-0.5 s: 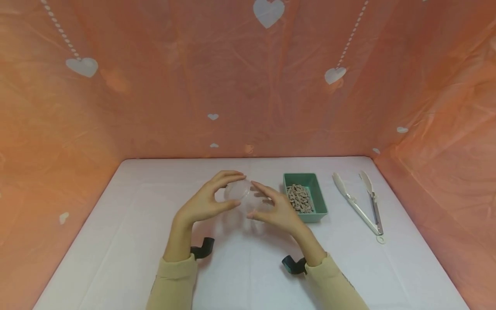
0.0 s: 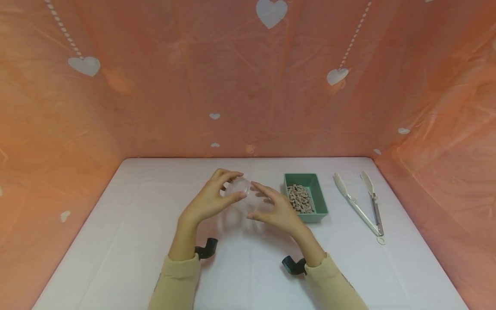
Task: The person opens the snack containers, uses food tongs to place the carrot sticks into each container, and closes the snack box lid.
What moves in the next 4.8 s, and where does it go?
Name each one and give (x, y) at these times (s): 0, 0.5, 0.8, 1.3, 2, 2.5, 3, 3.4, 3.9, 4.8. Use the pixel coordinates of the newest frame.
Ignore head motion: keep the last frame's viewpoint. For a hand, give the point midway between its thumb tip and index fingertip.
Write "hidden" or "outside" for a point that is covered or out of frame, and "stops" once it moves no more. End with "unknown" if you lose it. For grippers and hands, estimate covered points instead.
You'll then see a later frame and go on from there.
clear plastic jar: (246, 198) (248, 198) (248, 198) (247, 198) (249, 192) (238, 190) (231, 199) stops
clear round lid: (236, 187) (239, 190) (239, 190) (236, 186) (200, 168) (195, 177) (193, 189) (191, 197) (193, 202) (191, 203)
left hand: (241, 185) (240, 192) (240, 191) (241, 183) (208, 165) (199, 173) (199, 185) (198, 194) (199, 202) (216, 189)
right hand: (246, 199) (248, 199) (248, 200) (247, 199) (250, 192) (236, 188) (230, 196) (233, 199) (234, 196) (254, 182)

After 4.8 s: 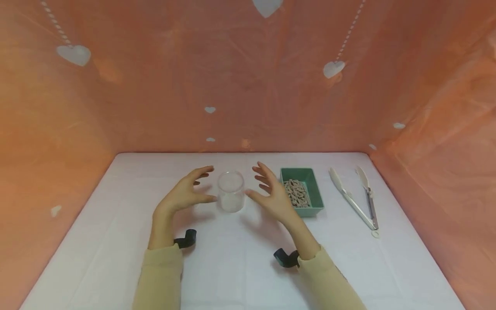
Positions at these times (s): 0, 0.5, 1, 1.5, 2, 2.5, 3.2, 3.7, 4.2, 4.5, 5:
white-tipped metal tongs: (360, 200) (360, 200) (360, 200) (358, 199) (360, 196) (360, 178) (333, 187) (323, 189) (319, 188) stops
left hand: (212, 183) (225, 182) stops
right hand: (250, 177) (323, 167) (361, 186) (357, 198) (358, 197) (363, 186) (336, 191) (324, 191) (320, 189) stops

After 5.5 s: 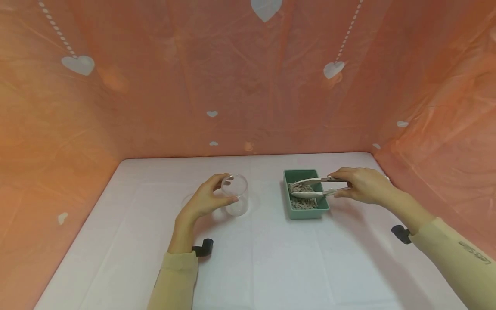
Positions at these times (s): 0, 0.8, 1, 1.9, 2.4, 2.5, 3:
white-tipped metal tongs: (325, 186) (334, 182) (335, 181) (329, 188) (334, 182) (335, 181) (330, 173)
bunch of brownish snack sticks: hidden (301, 184) (303, 183) (301, 189) (303, 183) (304, 181) (301, 172)
right hand: (329, 188) (341, 185) (343, 184) (335, 189) (341, 183) (342, 182) (338, 176)

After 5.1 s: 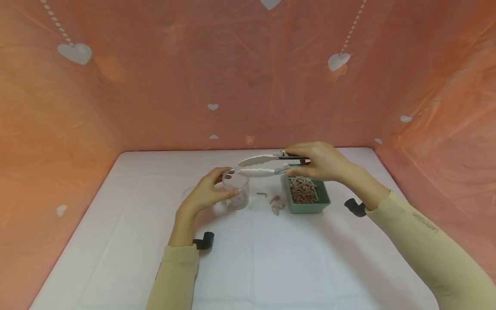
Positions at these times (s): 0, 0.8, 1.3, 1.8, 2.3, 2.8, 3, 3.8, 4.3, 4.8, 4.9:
white-tipped metal tongs: (275, 164) (333, 177) (334, 179) (328, 181) (327, 178) (330, 175) (332, 174) (314, 156) (275, 155) (263, 168) (262, 170)
bunch of brownish snack sticks: hidden hidden hidden hidden (300, 186) (304, 181) (305, 178) (282, 161) (245, 162) (237, 175) (236, 177)
right hand: (283, 164) (339, 180) (338, 181) (333, 181) (330, 180) (336, 178) (339, 176) (321, 159) (282, 158) (269, 169) (269, 170)

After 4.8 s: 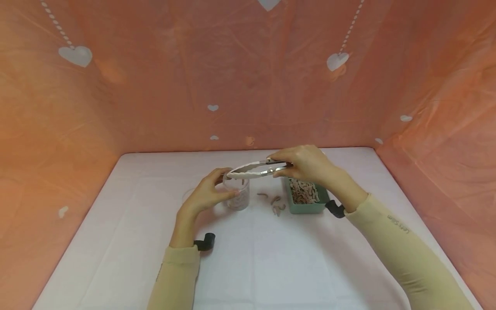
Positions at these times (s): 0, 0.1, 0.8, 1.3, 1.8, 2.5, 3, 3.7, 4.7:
white-tipped metal tongs: (263, 168) (262, 170) (270, 167) (316, 163) (326, 181) (323, 181) (322, 183) (322, 184) (330, 173)
bunch of brownish snack sticks: hidden hidden hidden hidden hidden hidden hidden (300, 184) (303, 171)
right hand: (268, 170) (269, 171) (276, 168) (321, 167) (331, 181) (323, 181) (323, 183) (327, 184) (337, 176)

